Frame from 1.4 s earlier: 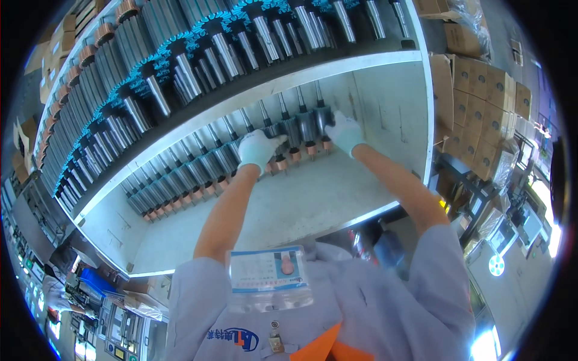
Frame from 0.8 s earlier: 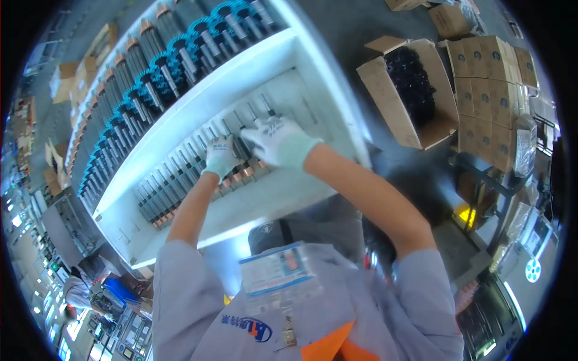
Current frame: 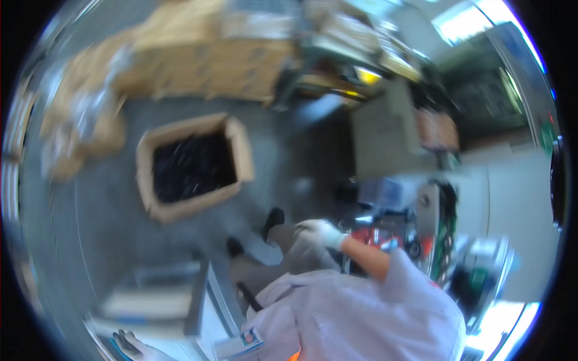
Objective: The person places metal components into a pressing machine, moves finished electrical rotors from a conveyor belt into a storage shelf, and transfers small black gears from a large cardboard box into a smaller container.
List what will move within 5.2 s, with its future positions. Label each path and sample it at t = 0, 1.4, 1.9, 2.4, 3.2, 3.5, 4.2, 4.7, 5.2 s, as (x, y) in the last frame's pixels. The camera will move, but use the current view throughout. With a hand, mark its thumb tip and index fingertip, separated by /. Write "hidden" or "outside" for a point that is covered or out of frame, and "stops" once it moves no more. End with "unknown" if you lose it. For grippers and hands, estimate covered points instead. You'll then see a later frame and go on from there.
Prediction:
copper commutator ring: hidden (447, 94) (460, 115) (457, 116) (458, 119) (456, 119) (463, 115) hidden hidden
pressed rotor with shaft: hidden (467, 118) (465, 165) (438, 243) hidden hidden hidden hidden hidden
black gear-shaped end cap: hidden hidden hidden hidden hidden hidden (430, 90) (446, 106) (474, 116)
slotted steel rotor core: hidden hidden hidden hidden hidden hidden hidden (440, 82) (453, 75)
left hand: (125, 337)/(116, 334) (445, 93)/(442, 93) (458, 118)/(459, 118) (454, 116)/(454, 115) (452, 119)/(456, 120) (451, 119)/(455, 121) (432, 67)/(439, 69) (435, 86)/(442, 88) (449, 74)/(451, 69)
right hand: (301, 234)/(298, 227) (463, 111)/(467, 120) (464, 155)/(464, 170) (440, 240)/(440, 254) (454, 140)/(460, 141) (449, 102)/(453, 103) (428, 90)/(426, 90) (447, 108)/(447, 106) (475, 120)/(476, 119)

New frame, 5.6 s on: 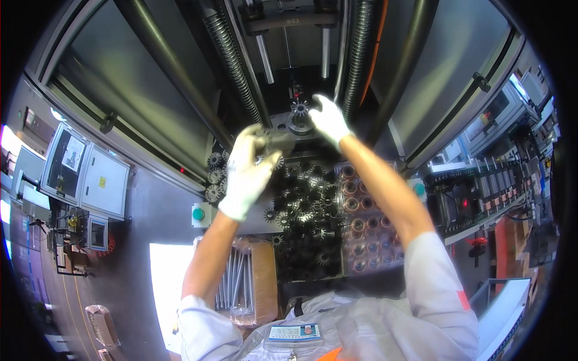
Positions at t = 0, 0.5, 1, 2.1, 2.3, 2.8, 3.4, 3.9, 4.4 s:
slotted steel rotor core: (275, 142) (301, 91) (302, 94) (303, 114) stops
black gear-shaped end cap: hidden hidden (306, 211) (264, 208) (291, 173) (305, 98) hidden hidden hidden
steel shaft: hidden hidden hidden hidden hidden (209, 259) (290, 67) (281, 39) hidden
left hand: (275, 156)/(261, 148) (302, 98)/(298, 84) (301, 98)/(294, 84) (246, 267)/(238, 259) (233, 276)/(227, 266) (220, 271)/(220, 265) (307, 87)/(303, 82) (296, 41)/(298, 49) (345, 131)/(326, 104)
right hand: (313, 112)/(314, 98) (325, 207)/(319, 195) (312, 220)/(304, 209) (271, 212)/(265, 210) (295, 173)/(289, 165) (310, 103)/(301, 97) (373, 166)/(365, 147) (427, 259)/(426, 249) (448, 184)/(450, 168)

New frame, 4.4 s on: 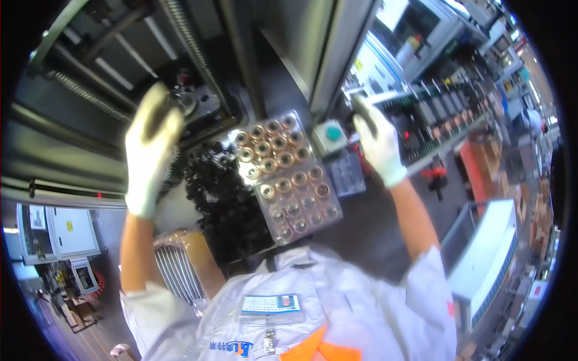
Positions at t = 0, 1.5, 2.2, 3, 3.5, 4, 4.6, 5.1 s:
copper commutator ring: hidden (233, 327) outside outside stops
pair of slotted steel rotor cores: hidden hidden (226, 354) (146, 289) (152, 195) hidden hidden hidden
pair of slotted steel rotor cores: hidden (196, 332) (196, 332) (196, 332) (196, 332) (196, 316) (200, 329) (197, 347)
left hand: (182, 112)/(168, 90) (239, 336)/(229, 327) outside outside stops
right hand: (358, 120)/(357, 101) (216, 323)/(206, 333) (230, 349)/(232, 352) (154, 295)/(144, 283) (151, 204)/(146, 188) (201, 308)/(200, 307) (211, 321)/(206, 324) (212, 349)/(204, 349)

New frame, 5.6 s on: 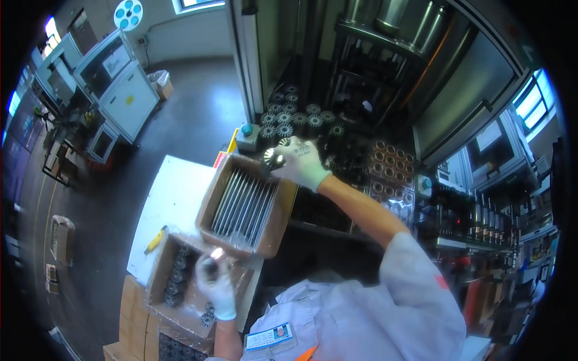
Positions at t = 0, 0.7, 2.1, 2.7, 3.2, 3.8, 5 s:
slotted steel rotor core: hidden (358, 100) (473, 217) hidden hidden hidden hidden
copper commutator ring: (216, 257) (305, 184) (339, 100) (343, 108) (356, 109) hidden hidden
pair of slotted steel rotor cores: (276, 154) (294, 140) hidden hidden hidden hidden hidden
black gear-shaped end cap: hidden hidden hidden hidden (319, 142) (326, 143) (364, 82)
slotted steel rotor core: hidden (287, 148) (287, 148) (287, 148) (287, 148) (284, 142) (354, 86)
left hand: (223, 260)/(214, 255) (305, 188)/(303, 184) (344, 106)/(339, 97) (343, 118)/(345, 107) (263, 133)/(262, 120) (289, 158)/(294, 145) (349, 95)/(345, 84)
right hand: (275, 173)/(275, 156) (347, 99)/(364, 93) (467, 216)/(478, 214) (391, 193)/(392, 179) (315, 156)/(316, 155) (325, 156)/(322, 157) (363, 107)/(364, 100)

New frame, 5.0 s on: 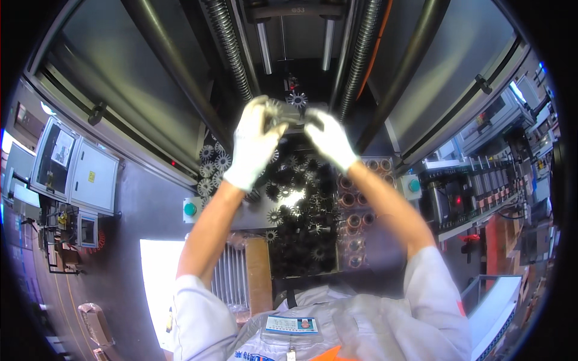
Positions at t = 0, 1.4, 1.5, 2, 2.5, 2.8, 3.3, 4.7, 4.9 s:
slotted steel rotor core: (284, 114) (300, 108) (300, 108) (300, 108) (300, 108) (300, 108) (300, 108) hidden hidden
black gear-shaped end cap: hidden (303, 190) (303, 182) (304, 90) (302, 97) hidden hidden hidden hidden
steel shaft: hidden hidden hidden (219, 264) (220, 209) (282, 56) (268, 28) hidden hidden
left hand: (282, 127)/(272, 115) (231, 250)/(226, 240) (229, 256)/(220, 244) (232, 269)/(226, 263) (230, 226)/(232, 219) (299, 72)/(297, 71) (280, 32)/(286, 36) (361, 235)/(353, 229) (359, 252)/(355, 244)
right hand: (308, 128)/(308, 115) (310, 196)/(301, 190) (306, 184)/(300, 177) (310, 90)/(304, 81) (319, 112)/(305, 95) (359, 176)/(352, 163) (414, 231)/(412, 221) (391, 242)/(397, 224) (412, 233)/(421, 214)

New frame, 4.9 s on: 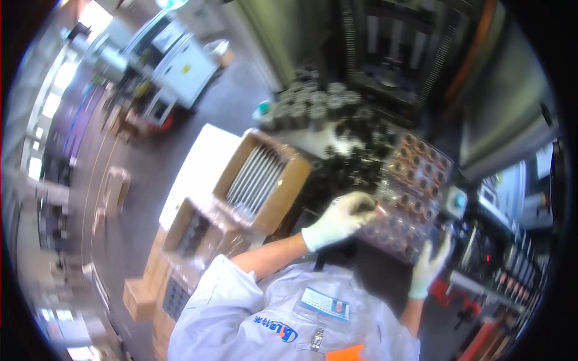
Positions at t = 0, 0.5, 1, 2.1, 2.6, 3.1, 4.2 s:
copper commutator ring: (374, 209) (251, 249) (185, 274) (184, 275) (183, 265) (262, 227) (316, 186)
pair of slotted steel rotor cores: hidden (191, 272) (208, 270) (209, 258) (182, 230) (290, 134) (300, 130)
left hand: (375, 215)/(376, 208) (250, 256)/(250, 249) (186, 277)/(187, 274) (183, 280)/(187, 278) (182, 268)/(184, 264) (262, 232)/(260, 226) (312, 189)/(316, 187)
right hand: (430, 244)/(447, 232) (258, 242)/(247, 231) (218, 266)/(217, 269) (222, 258)/(210, 258) (194, 238)/(183, 230) (296, 146)/(290, 137) (374, 82)/(397, 81)

